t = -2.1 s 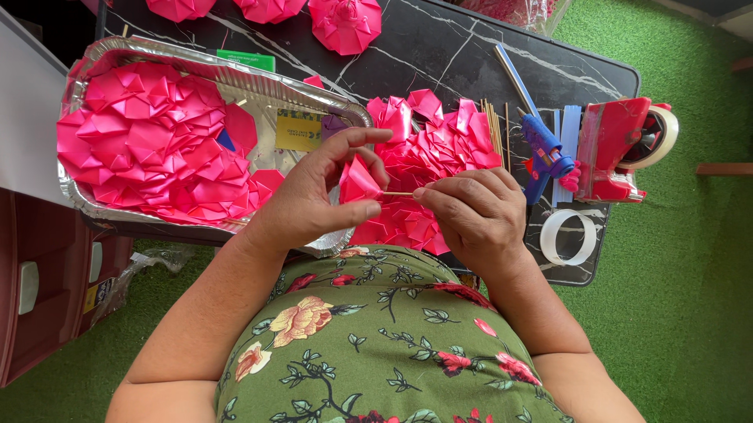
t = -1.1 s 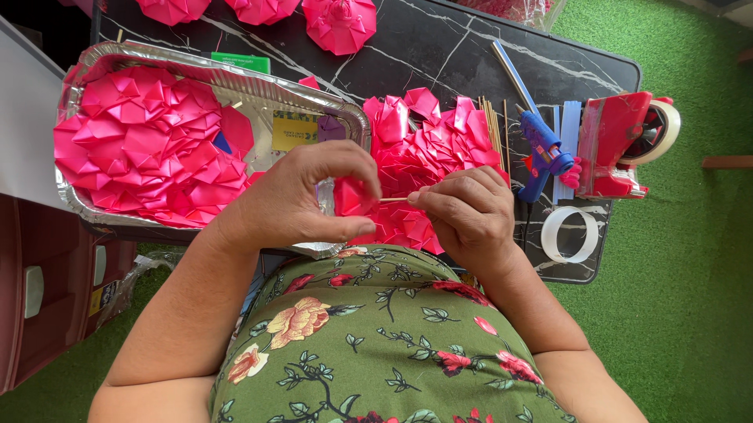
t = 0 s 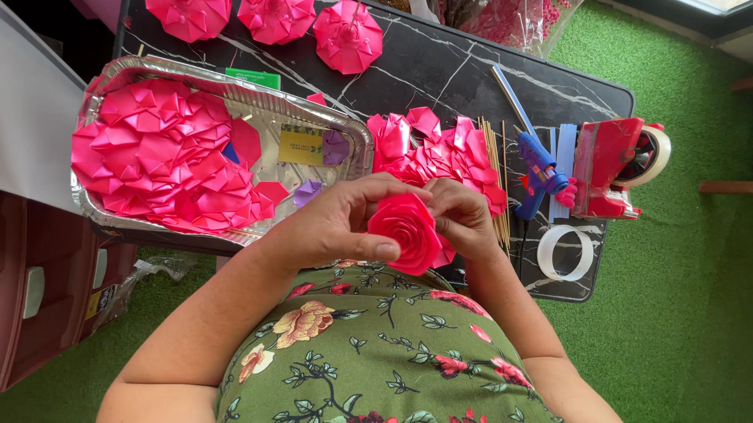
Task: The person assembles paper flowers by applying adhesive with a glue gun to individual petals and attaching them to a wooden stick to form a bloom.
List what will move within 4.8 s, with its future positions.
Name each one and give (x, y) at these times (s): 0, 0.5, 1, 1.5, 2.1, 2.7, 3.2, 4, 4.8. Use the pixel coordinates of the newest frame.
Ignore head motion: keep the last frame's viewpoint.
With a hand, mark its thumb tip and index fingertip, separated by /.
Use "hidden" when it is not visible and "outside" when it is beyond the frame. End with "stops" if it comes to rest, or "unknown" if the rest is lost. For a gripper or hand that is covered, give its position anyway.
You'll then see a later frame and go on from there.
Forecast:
pink flower on a wooden stick: (405, 233) (386, 212) (379, 198) (352, 199) (346, 190) stops
blue glue gun: (540, 170) (540, 170) (540, 170) (540, 170) (540, 170) (540, 170) (540, 170) (559, 170) (459, 206)
pink folded petal: hidden hidden hidden hidden hidden hidden (239, 137) (326, 145) (364, 162)
left hand: (403, 255)/(426, 198) (396, 259)/(411, 176) (384, 207)/(379, 189) (233, 145)/(231, 129) (192, 182)/(204, 158) (172, 167)/(175, 159) (235, 136)/(229, 132) (336, 162)/(337, 122) (360, 186)/(373, 112)
right hand: (427, 222)/(429, 217) (425, 211)/(426, 204) (439, 202)/(432, 202) (402, 215)/(395, 209) (395, 220)/(396, 208) (411, 227)/(421, 201) (543, 197)/(577, 191) (544, 191)/(542, 182) (461, 223)/(448, 217)

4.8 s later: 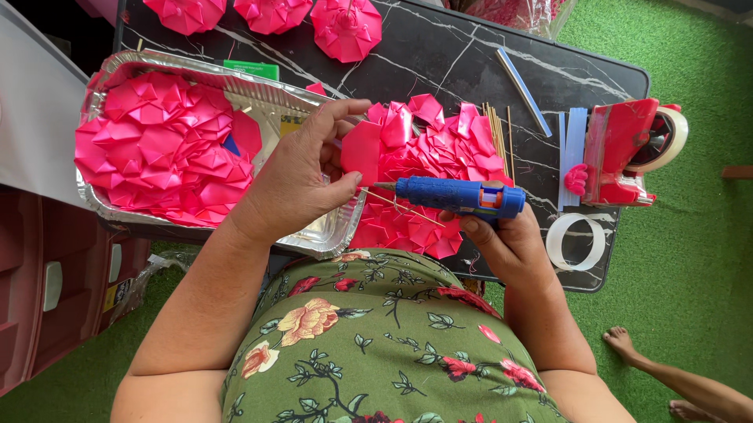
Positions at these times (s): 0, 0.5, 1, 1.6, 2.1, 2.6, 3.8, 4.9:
pink flower on a wooden stick: (367, 193) (367, 193) (367, 193) (367, 193) (367, 193) (367, 193) (382, 163) (388, 203)
blue glue gun: (456, 196) (454, 191) (462, 183) (473, 173) (544, 159) (548, 167) stops
pink folded petal: (361, 153) (363, 159) (364, 169) (368, 176) (307, 112) (203, 95) (234, 139) (376, 200)
left hand: (358, 178)/(368, 102) (360, 184)/(370, 107) (363, 195)/(376, 114) (361, 199)/(384, 119) (313, 148)/(285, 58) (216, 118)/(162, 60) (234, 154)/(212, 107) (366, 202)/(373, 204)
right hand: (461, 214)/(449, 208) (461, 212)/(447, 210) (468, 205)/(455, 200) (476, 196)/(461, 191) (533, 175)/(533, 158) (571, 186)/(616, 175) (443, 184)/(438, 172) (423, 165)/(420, 156)

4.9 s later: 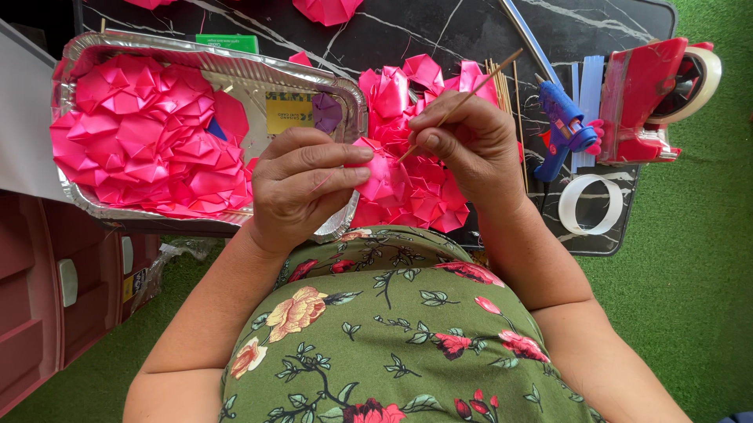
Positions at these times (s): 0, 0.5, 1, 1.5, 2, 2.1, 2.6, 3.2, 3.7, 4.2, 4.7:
pink flower on a wooden stick: (379, 175) (379, 177) (380, 174) (381, 170) (376, 152) (374, 148) (368, 147) (358, 143) (357, 148) (355, 153) (347, 126)
left hand: (361, 175)/(369, 177) (361, 187)/(373, 187) (365, 193)/(373, 192) (371, 187)/(375, 188) (374, 185)/(371, 185) (372, 180)/(370, 181) (372, 183)/(371, 170) (378, 213)/(320, 126) (351, 155)/(339, 150) (353, 149)/(347, 158) (339, 156)/(332, 137)
right hand: (422, 129)/(418, 118) (421, 135)/(418, 127) (414, 146)/(413, 136) (413, 150)/(410, 140) (406, 180)/(402, 170) (407, 185)/(402, 177) (403, 201)/(396, 196) (404, 209)/(397, 203) (396, 208)/(393, 208) (398, 192)/(386, 192) (419, 134)/(421, 121)

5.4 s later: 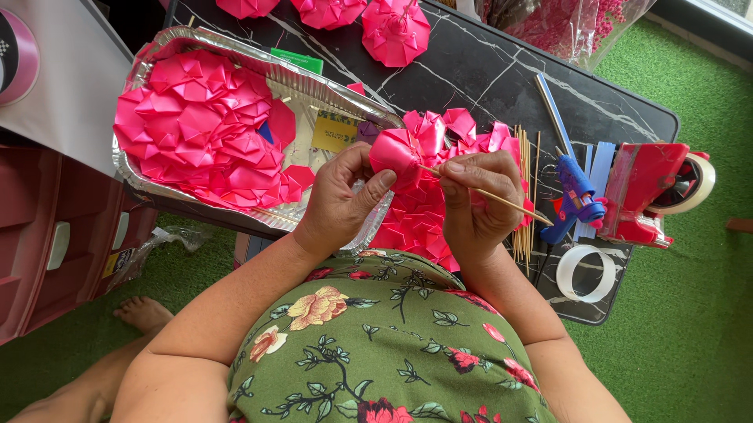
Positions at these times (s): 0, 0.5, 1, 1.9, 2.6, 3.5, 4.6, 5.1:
pink flower on a wooden stick: (395, 157) (387, 159) (393, 165) (392, 182) (394, 203) (387, 217) (345, 172) (347, 177)
left hand: (396, 171)/(395, 168) (382, 158)/(375, 139) (400, 192)/(381, 113) (421, 215)/(419, 146) (424, 207)/(418, 185) (418, 218)/(413, 200) (283, 119)/(287, 113) (211, 59)/(218, 52)
right hand: (446, 176)/(450, 168) (432, 197)/(431, 190) (436, 197)/(433, 190) (437, 197)/(427, 194) (422, 219)/(409, 214) (420, 228)/(409, 220) (355, 179)/(352, 173) (438, 200)/(455, 171)

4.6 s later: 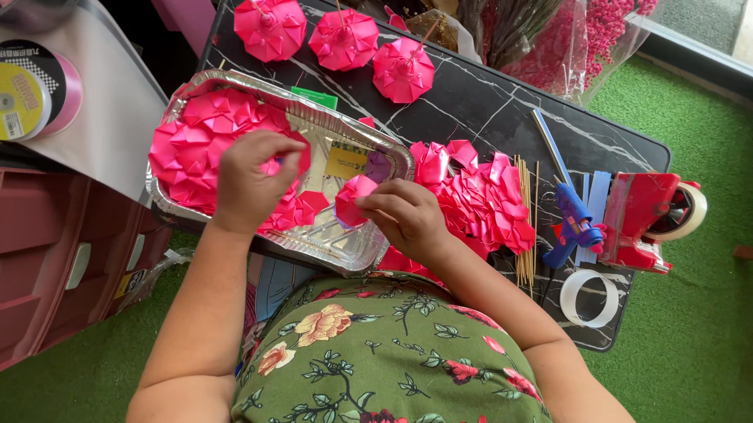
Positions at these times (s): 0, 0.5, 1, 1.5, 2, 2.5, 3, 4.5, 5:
blue glue gun: (574, 222) (574, 222) (574, 222) (574, 222) (577, 219) (607, 229) (555, 261) (481, 236) (498, 227)
pink folded petal: hidden hidden hidden hidden (300, 155) (338, 148) (371, 159) (395, 196) (396, 205)
left hand: (299, 154)/(303, 149) (238, 102)/(244, 96) (250, 127)/(231, 113) (217, 135)/(214, 128) (284, 161)/(298, 139) (329, 160)/(330, 122) (361, 173)/(372, 142) (383, 214)/(404, 180) (382, 220)/(405, 188)
right hand: (365, 209)/(362, 203) (441, 228)/(457, 201) (552, 250)/(563, 237) (591, 262)/(611, 266) (549, 225)/(567, 229) (586, 240)/(586, 230) (537, 281)/(548, 244) (479, 262)/(478, 243) (492, 253)/(485, 245)

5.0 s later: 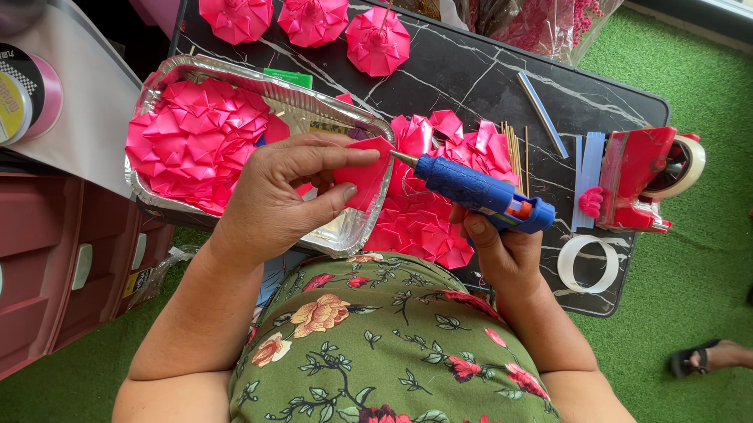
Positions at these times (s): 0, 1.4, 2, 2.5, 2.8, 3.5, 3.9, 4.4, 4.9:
pink flower on a wooden stick: (341, 184) (341, 184) (350, 184) (366, 177) (367, 176) (364, 175) (360, 174) (357, 180) (356, 160)
blue glue gun: (479, 192) (569, 183) stops
pink folded petal: (364, 172) (228, 114) (297, 174) (360, 176) (362, 175) hidden hidden hidden hidden
left hand: (352, 189)/(370, 152) (221, 121)/(172, 65) (294, 182)/(294, 177) (344, 190)/(355, 197) (347, 192)/(358, 197) (373, 201)/(364, 164) (375, 204)/(352, 146) (353, 161)/(343, 167) (371, 185)/(360, 167)
right hand: (472, 217)/(466, 210) (533, 217)/(561, 192) (378, 178)/(372, 174) (405, 173)/(397, 169) (407, 173)/(400, 169) (403, 185)/(395, 178) (402, 193)/(391, 185) (390, 206)/(379, 200) (397, 173)/(387, 166)

